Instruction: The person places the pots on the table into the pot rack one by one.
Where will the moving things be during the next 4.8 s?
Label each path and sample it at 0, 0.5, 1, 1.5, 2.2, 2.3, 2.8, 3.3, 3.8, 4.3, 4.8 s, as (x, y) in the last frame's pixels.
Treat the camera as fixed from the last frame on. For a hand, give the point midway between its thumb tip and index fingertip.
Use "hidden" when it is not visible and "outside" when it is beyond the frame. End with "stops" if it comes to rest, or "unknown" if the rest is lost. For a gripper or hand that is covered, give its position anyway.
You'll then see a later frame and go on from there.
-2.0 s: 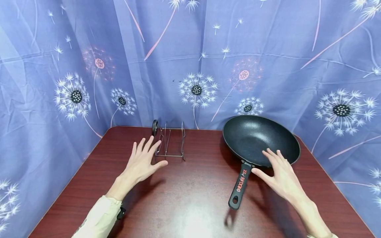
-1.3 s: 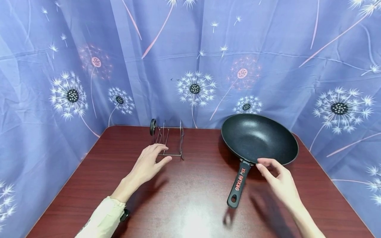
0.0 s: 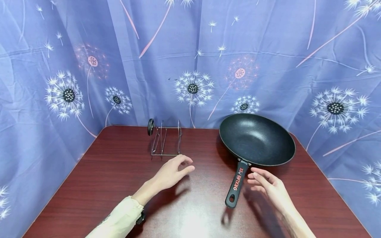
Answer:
left hand: (196, 165) (206, 173) (220, 181) (230, 187) (243, 190) (244, 190) (249, 194) (247, 196) (245, 199) (244, 194) (244, 191)
right hand: (254, 172) (255, 172) (251, 170) (245, 170) (238, 165) (238, 165) (236, 165) (235, 167) (234, 169) stops

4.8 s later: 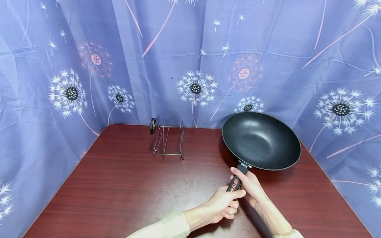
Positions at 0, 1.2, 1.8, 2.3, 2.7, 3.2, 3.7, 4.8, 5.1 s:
black wok with red-lettered handle: (261, 141) (265, 135) (263, 130) (261, 124) (257, 122) (254, 115) (247, 109) (219, 97) (210, 96)
left hand: (247, 193) (246, 192) (245, 189) (244, 190) (242, 191) (238, 192) (231, 190) (212, 189) (205, 188)
right hand: (234, 171) (234, 166) (232, 162) (231, 162) (228, 161) (224, 159) (218, 157) (198, 158) (190, 158)

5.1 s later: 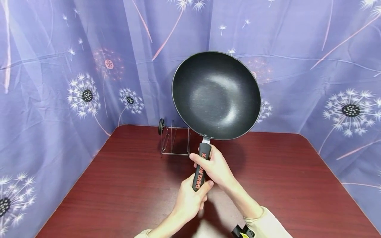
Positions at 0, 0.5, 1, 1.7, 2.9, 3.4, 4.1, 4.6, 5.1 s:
black wok with red-lettered handle: (216, 97) (198, 93) (189, 91) (173, 91) (164, 92) (160, 92) (163, 94) (167, 97) (170, 98)
left hand: (211, 186) (201, 183) (194, 182) (181, 182) (172, 183) (168, 184) (163, 186) stops
right hand: (197, 157) (186, 157) (179, 157) (167, 159) (159, 161) (156, 162) (155, 162) (157, 161) (159, 161)

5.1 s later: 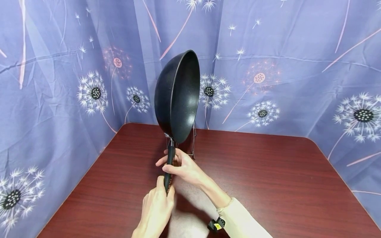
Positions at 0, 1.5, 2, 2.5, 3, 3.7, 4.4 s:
black wok with red-lettered handle: (177, 98) (188, 105) (192, 110) (194, 115) (196, 119) (199, 120) (202, 120)
left hand: (171, 186) (183, 188) (184, 189) (185, 191) (187, 195) (196, 197) (203, 199)
right hand: (165, 161) (175, 164) (177, 166) (178, 169) (179, 171) (187, 173) (192, 172)

